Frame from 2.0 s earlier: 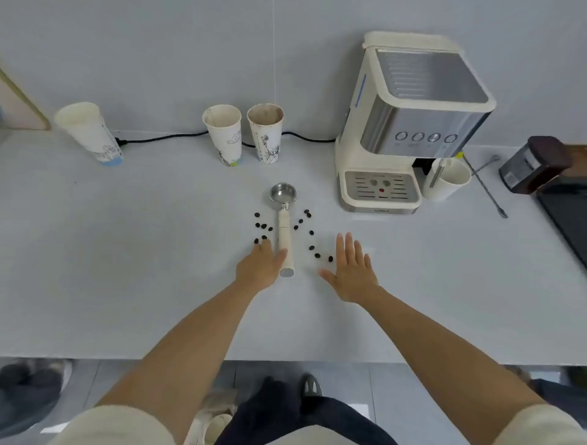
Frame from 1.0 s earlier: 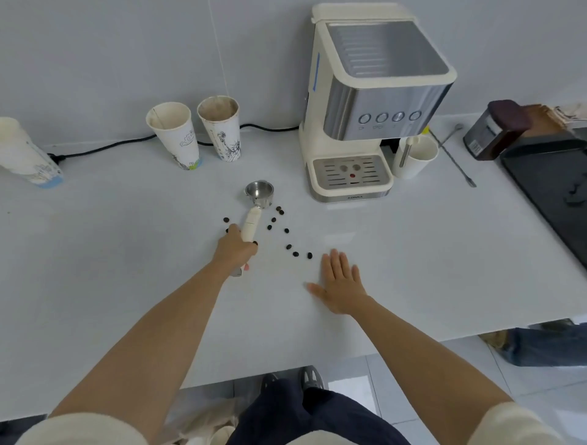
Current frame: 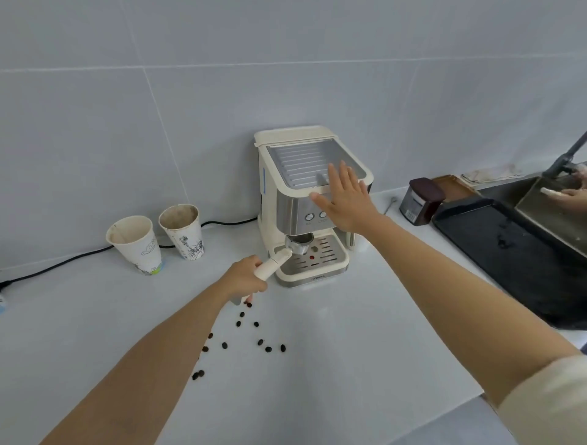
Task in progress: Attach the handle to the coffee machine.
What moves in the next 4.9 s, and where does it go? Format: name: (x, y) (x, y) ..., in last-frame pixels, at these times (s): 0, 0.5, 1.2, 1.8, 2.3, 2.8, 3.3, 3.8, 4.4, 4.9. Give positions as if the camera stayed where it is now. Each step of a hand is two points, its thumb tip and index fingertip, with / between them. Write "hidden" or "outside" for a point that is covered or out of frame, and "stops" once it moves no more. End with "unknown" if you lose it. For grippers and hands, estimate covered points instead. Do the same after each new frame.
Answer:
cream-handled portafilter: (274, 262) (277, 250) (275, 239) (275, 241) (287, 245) (300, 248) (315, 249) (322, 247) (317, 268) (317, 268)
left hand: (262, 288)/(264, 271) (265, 271)/(271, 255) (269, 254)/(277, 240) (271, 257)/(277, 243) (284, 263)/(284, 248) (301, 267)/(294, 252) (323, 267)/(312, 256) (329, 267)/(313, 255) (256, 253)/(232, 230) (192, 229)/(164, 196)
right hand: (312, 193)/(331, 163) (314, 194)/(326, 170) (311, 193)/(327, 170) (314, 194)/(326, 170) (314, 194)/(327, 171) (310, 193)/(327, 172) (314, 193)/(327, 171) (314, 193)/(325, 171) (285, 194)/(294, 167) (225, 218)/(242, 174)

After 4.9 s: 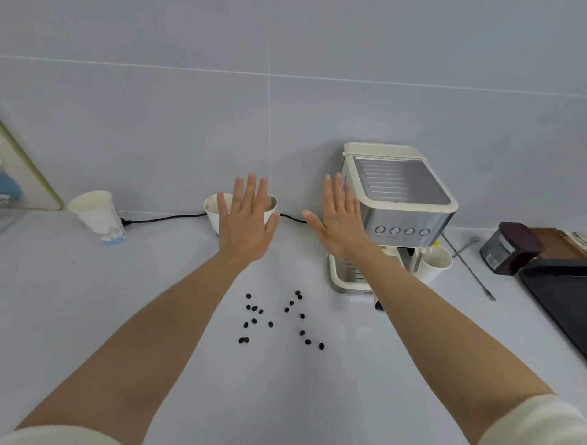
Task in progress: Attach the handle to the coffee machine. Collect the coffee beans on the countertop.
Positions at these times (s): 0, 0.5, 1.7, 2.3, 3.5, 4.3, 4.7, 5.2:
left hand: (276, 211)/(261, 180) (235, 283)/(215, 253) (256, 329)/(234, 300) (275, 328)/(259, 287) (223, 333)/(238, 333) (228, 338)/(258, 340) (229, 342)/(259, 345) (251, 329)/(277, 327)
right hand: (305, 210)/(328, 175) (276, 273)/(295, 242) (289, 325)/(310, 301) (278, 313)/(287, 287) (250, 341)/(265, 306) (260, 313)/(274, 322) (263, 308)/(278, 325) (239, 318)/(258, 338)

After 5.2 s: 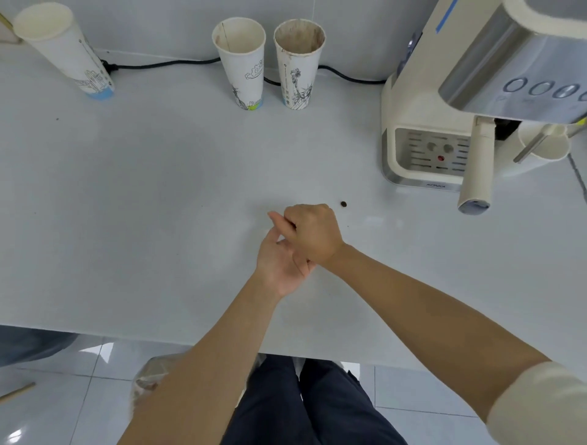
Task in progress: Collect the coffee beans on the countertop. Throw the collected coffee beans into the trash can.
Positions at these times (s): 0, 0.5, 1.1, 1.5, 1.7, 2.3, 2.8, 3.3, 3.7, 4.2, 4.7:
dark coffee beans: hidden hidden (302, 278) (286, 280) (282, 278) (276, 280) (248, 271) (171, 293) (137, 383) outside (229, 415)
left hand: (286, 219)/(319, 220) (309, 239)/(333, 233) (299, 256)/(326, 258) (285, 257)/(312, 258) (281, 257)/(307, 258) (274, 257)/(301, 258) (243, 245)/(259, 244) (153, 271)/(172, 252) (107, 375)/(119, 339) outside/(172, 435) (225, 410)/(223, 410)
right hand: (274, 208)/(297, 232) (280, 242)/(295, 260) (324, 225)/(329, 216) (322, 224)/(339, 194) (317, 233)/(327, 212) (329, 243)/(327, 244) (258, 265)/(253, 263) (172, 261)/(149, 254) (119, 359)/(91, 357) (178, 439)/outside (219, 413)/(225, 424)

